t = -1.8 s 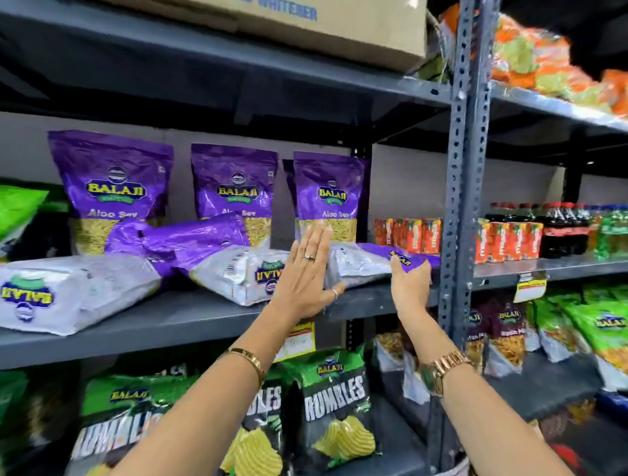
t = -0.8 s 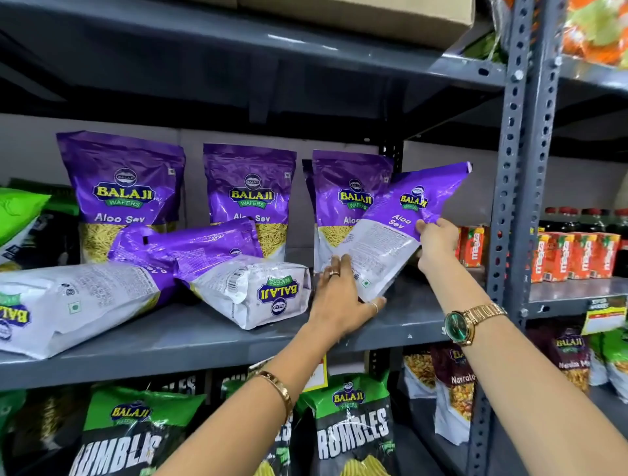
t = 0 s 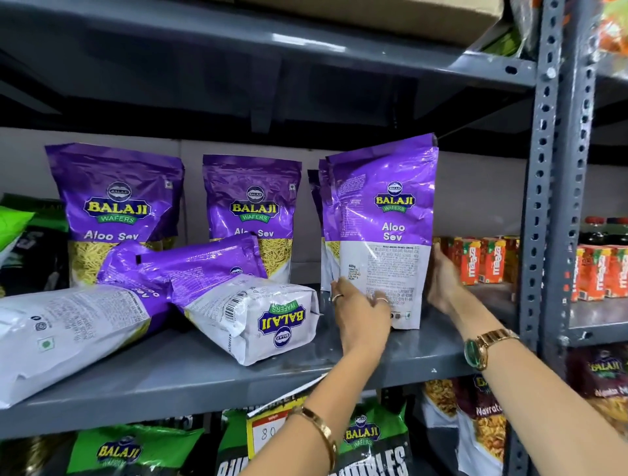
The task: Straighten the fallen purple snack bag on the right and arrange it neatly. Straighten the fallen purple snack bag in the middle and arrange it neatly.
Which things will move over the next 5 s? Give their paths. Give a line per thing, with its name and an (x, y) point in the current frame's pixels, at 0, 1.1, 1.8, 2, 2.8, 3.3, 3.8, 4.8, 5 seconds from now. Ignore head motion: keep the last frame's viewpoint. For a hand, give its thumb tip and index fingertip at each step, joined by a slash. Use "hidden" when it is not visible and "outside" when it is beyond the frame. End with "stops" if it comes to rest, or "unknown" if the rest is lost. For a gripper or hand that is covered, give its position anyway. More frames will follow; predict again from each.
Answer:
purple Balaji Aloo Sev bag: (384, 236) (375, 235) (374, 233) (374, 234) (401, 236) (407, 235) stops
purple Balaji Aloo Sev bag: (235, 297) (235, 297) (235, 297) (235, 297) (235, 297) (235, 297) (241, 293) (264, 233) (262, 232)
left hand: (379, 293)/(349, 278) (346, 253)/(353, 269) (378, 296)/(339, 268) (368, 294)/(332, 279) (373, 297)/(342, 269) (256, 244)/(228, 241) (234, 289)/(211, 309) (237, 279)/(219, 250) (206, 253)/(227, 263)
right hand: (429, 242)/(398, 250) (401, 259)/(405, 278) (392, 268)/(385, 269) (390, 274)/(395, 273) (430, 290)/(450, 270) (340, 240)/(337, 235) (272, 276)/(281, 291) (290, 282)/(302, 261) (312, 265)/(324, 248)

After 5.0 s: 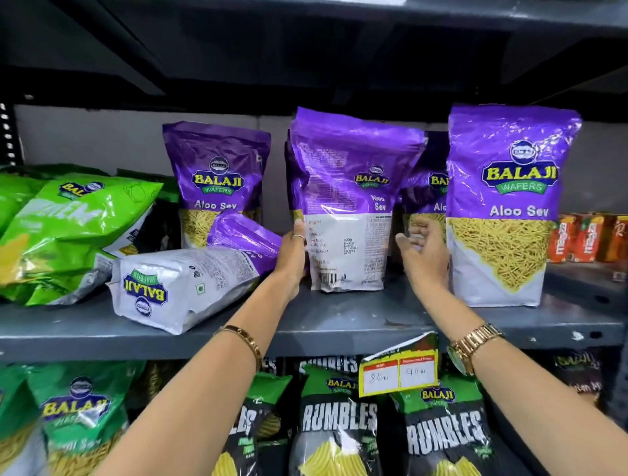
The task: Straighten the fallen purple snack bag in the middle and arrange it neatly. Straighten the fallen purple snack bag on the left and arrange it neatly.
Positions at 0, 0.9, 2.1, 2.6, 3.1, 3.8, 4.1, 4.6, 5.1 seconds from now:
purple Balaji Aloo Sev bag: (350, 203) (360, 213) (347, 210) (353, 212) (359, 213) stops
purple Balaji Aloo Sev bag: (196, 279) (196, 279) (196, 279) (196, 279) (196, 279) (215, 271) (222, 271) (207, 240) (216, 204)
left hand: (302, 222)/(316, 232) (317, 230)/(321, 239) (336, 255)/(307, 247) (334, 276)/(303, 261) (320, 264)/(282, 244) (195, 241)/(171, 214) (178, 260)/(181, 253) (160, 276)/(158, 234) (222, 294)/(166, 229)
right hand: (399, 235)/(411, 220) (389, 227)/(375, 238) (368, 260)/(373, 258) (372, 270)/(367, 266) (396, 264)/(407, 241) (249, 258)/(263, 266) (230, 254)/(243, 263) (228, 243)/(220, 233) (233, 228)/(227, 203)

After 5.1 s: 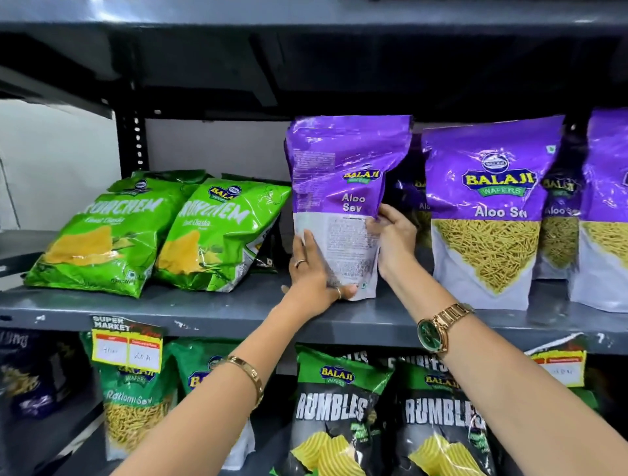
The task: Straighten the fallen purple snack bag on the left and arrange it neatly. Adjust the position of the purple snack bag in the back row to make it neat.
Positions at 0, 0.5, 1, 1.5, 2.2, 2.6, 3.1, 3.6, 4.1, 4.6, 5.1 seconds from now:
purple Balaji Aloo Sev bag: (343, 206) (344, 209) (343, 204) (329, 207) stops
left hand: (357, 288)/(304, 228) (329, 248)/(298, 241) (338, 252)/(322, 252) (298, 238)/(317, 237) (341, 268)/(301, 246) (321, 262)/(300, 249) (325, 270)/(295, 257) (329, 268)/(285, 236) (433, 258)/(406, 218) (479, 270)/(418, 226) (477, 265)/(429, 234)
right hand: (364, 228)/(366, 205) (390, 227)/(381, 237) (362, 228)/(350, 240) (325, 251)/(345, 262) (350, 224)/(340, 231) (337, 252)/(354, 246) (345, 264)/(365, 246) (367, 254)/(390, 237) (492, 170)/(488, 153) (476, 133)/(483, 126) (485, 103)/(476, 102)

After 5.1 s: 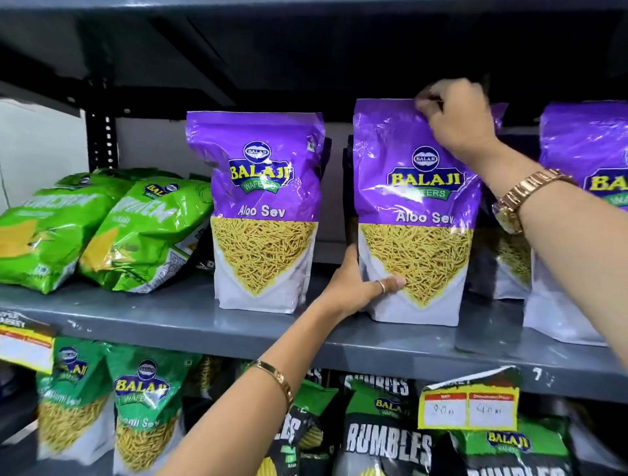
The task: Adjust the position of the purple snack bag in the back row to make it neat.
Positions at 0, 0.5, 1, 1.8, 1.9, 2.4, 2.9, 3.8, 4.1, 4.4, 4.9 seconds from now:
purple Balaji Aloo Sev bag: (584, 211) (584, 211) (622, 227) (626, 220) (619, 221) (608, 222) (601, 222) (608, 221) stops
left hand: (406, 278)/(370, 241) (432, 267)/(387, 208) (590, 297)/(539, 242) (603, 314)/(534, 276) (604, 313)/(536, 276) (591, 315)/(518, 279) (578, 311)/(520, 278) (414, 264)/(347, 237) (407, 270)/(359, 257) (375, 258)/(330, 230) (291, 265)/(211, 228)
right hand: (420, 96)/(416, 96) (546, 91)/(535, 86) (625, 141)/outside outside outside outside/(621, 264) outside/(622, 268) (444, 248)/(445, 255) (438, 250)/(440, 253) (454, 247)/(480, 238) (325, 263)/(336, 240)

